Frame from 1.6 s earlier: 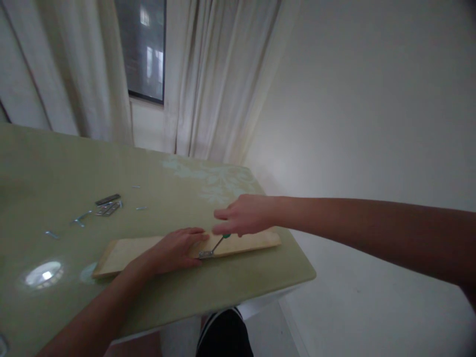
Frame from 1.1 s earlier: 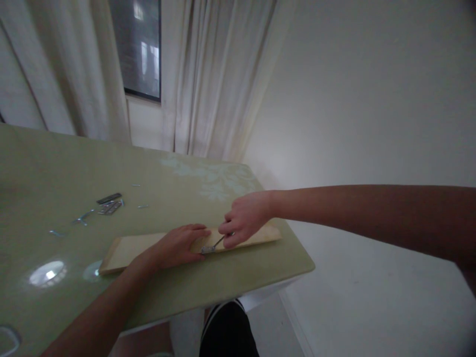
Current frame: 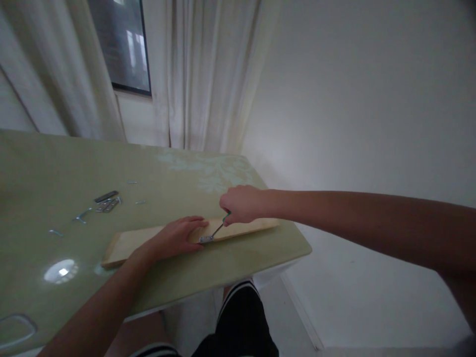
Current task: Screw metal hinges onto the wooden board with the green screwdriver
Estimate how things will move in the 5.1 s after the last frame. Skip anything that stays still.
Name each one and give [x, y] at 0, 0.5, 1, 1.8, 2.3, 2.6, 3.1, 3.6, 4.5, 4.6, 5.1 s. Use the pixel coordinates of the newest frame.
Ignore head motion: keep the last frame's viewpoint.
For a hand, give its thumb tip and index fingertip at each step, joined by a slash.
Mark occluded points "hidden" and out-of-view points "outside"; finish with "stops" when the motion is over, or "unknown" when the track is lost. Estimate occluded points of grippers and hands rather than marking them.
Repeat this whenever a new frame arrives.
long wooden board: [197, 236] [197, 235] [203, 233] stops
right hand: [227, 228]/[230, 213] [213, 210]/[220, 199] [210, 217]/[205, 198] [221, 209]/[216, 191] [229, 213]/[228, 197] [231, 210]/[236, 197] [217, 210]/[212, 197] [225, 210]/[221, 209] [230, 225]/[207, 226] [221, 225]/[210, 215] [220, 219]/[211, 214]

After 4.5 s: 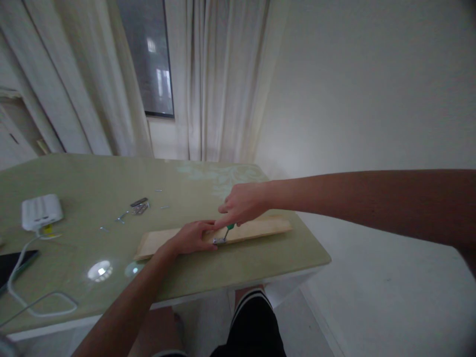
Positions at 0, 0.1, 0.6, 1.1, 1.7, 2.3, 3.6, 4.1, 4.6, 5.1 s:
green-handled screwdriver: [230, 226] [229, 224] [228, 224] [231, 220] [238, 218] [229, 218] [217, 219] [217, 219] [218, 220] [220, 216]
right hand: [239, 227]/[218, 227] [231, 226]/[222, 218] [230, 222]/[223, 217] [232, 220]/[231, 214] [230, 216]/[240, 208] [222, 217]/[224, 202] [214, 220]/[216, 211] [214, 217]/[216, 209] [215, 218]/[217, 210] [216, 214]/[219, 206]

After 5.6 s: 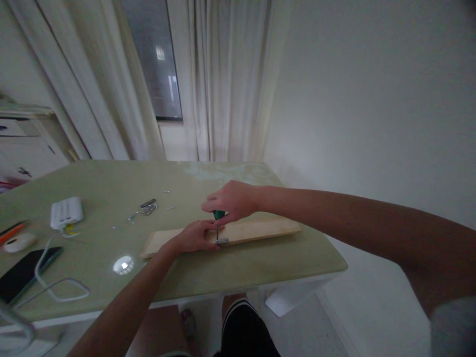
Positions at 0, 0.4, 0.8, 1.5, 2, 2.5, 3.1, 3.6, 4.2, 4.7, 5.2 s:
long wooden board: [223, 234] [223, 234] [223, 233] [222, 235] [225, 237] [225, 239] [225, 239] [226, 242] [225, 241] [230, 243] [226, 238]
left hand: [219, 248]/[223, 226] [219, 248]/[224, 227] [219, 248]/[224, 226] [219, 248]/[223, 228] [218, 249]/[221, 228] [217, 249]/[216, 235] [216, 249]/[215, 233] [217, 248]/[214, 234] [215, 249]/[214, 232] [217, 249]/[215, 242] [219, 248]/[215, 234]
right hand: [212, 225]/[211, 212] [217, 222]/[213, 211] [220, 219]/[206, 211] [202, 209]/[209, 202] [200, 211]/[203, 198] [205, 211]/[206, 199] [216, 208]/[202, 204] [215, 212]/[202, 208] [216, 216]/[202, 209] [218, 220]/[220, 210] [221, 212]/[222, 205]

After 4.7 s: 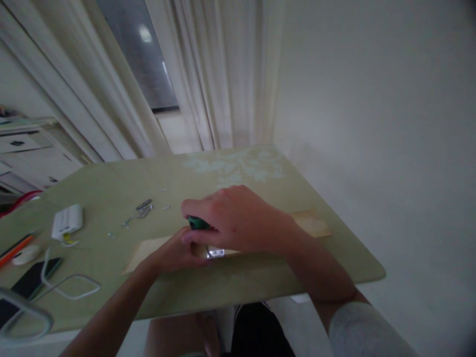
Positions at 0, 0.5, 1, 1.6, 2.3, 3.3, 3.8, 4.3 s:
green-handled screwdriver: [198, 227] [207, 226] [202, 217] [204, 221] [206, 215] [209, 193] [206, 204] [205, 210]
long wooden board: [227, 248] [224, 240] [221, 235] [225, 234] [227, 232] [222, 223] [225, 228] [227, 230]
metal hinge: [216, 254] [219, 247] [219, 240] [221, 243] [223, 241] [218, 231] [220, 237] [221, 241]
left hand: [210, 258]/[210, 247] [215, 253]/[213, 236] [216, 246]/[217, 227] [217, 247]/[214, 226] [217, 247]/[223, 223] [207, 237]/[210, 228] [208, 244]/[212, 234] [208, 249]/[210, 236]
right hand: [187, 239]/[195, 222] [200, 221]/[203, 211] [201, 221]/[185, 212] [194, 218]/[186, 209] [190, 211]/[192, 196] [206, 178]/[197, 163] [191, 194]/[191, 181] [195, 199]/[187, 188]

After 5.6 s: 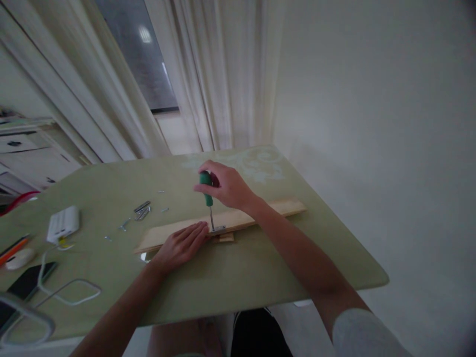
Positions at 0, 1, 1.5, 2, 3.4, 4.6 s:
green-handled screwdriver: [209, 199] [205, 199] [208, 199] [204, 206] stops
right hand: [196, 186]/[198, 177] [199, 183]/[189, 171] [201, 184]/[193, 172] [188, 194]/[188, 186] [195, 189]/[182, 181] [190, 195]/[179, 177]

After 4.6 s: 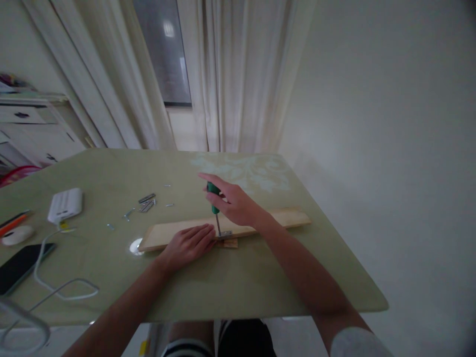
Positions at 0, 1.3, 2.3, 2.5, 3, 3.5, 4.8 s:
green-handled screwdriver: [215, 207] [268, 192] [233, 216] [229, 220] [232, 218] stops
left hand: [212, 241]/[218, 233] [213, 241]/[215, 234] [217, 240]/[223, 228] [220, 239]/[228, 232] [224, 238]/[227, 235] [221, 236]/[228, 234] [223, 236]/[225, 235]
right hand: [206, 195]/[197, 176] [282, 181]/[288, 188] [231, 241]/[233, 232] [229, 241]/[231, 234] [232, 238]/[233, 234] stops

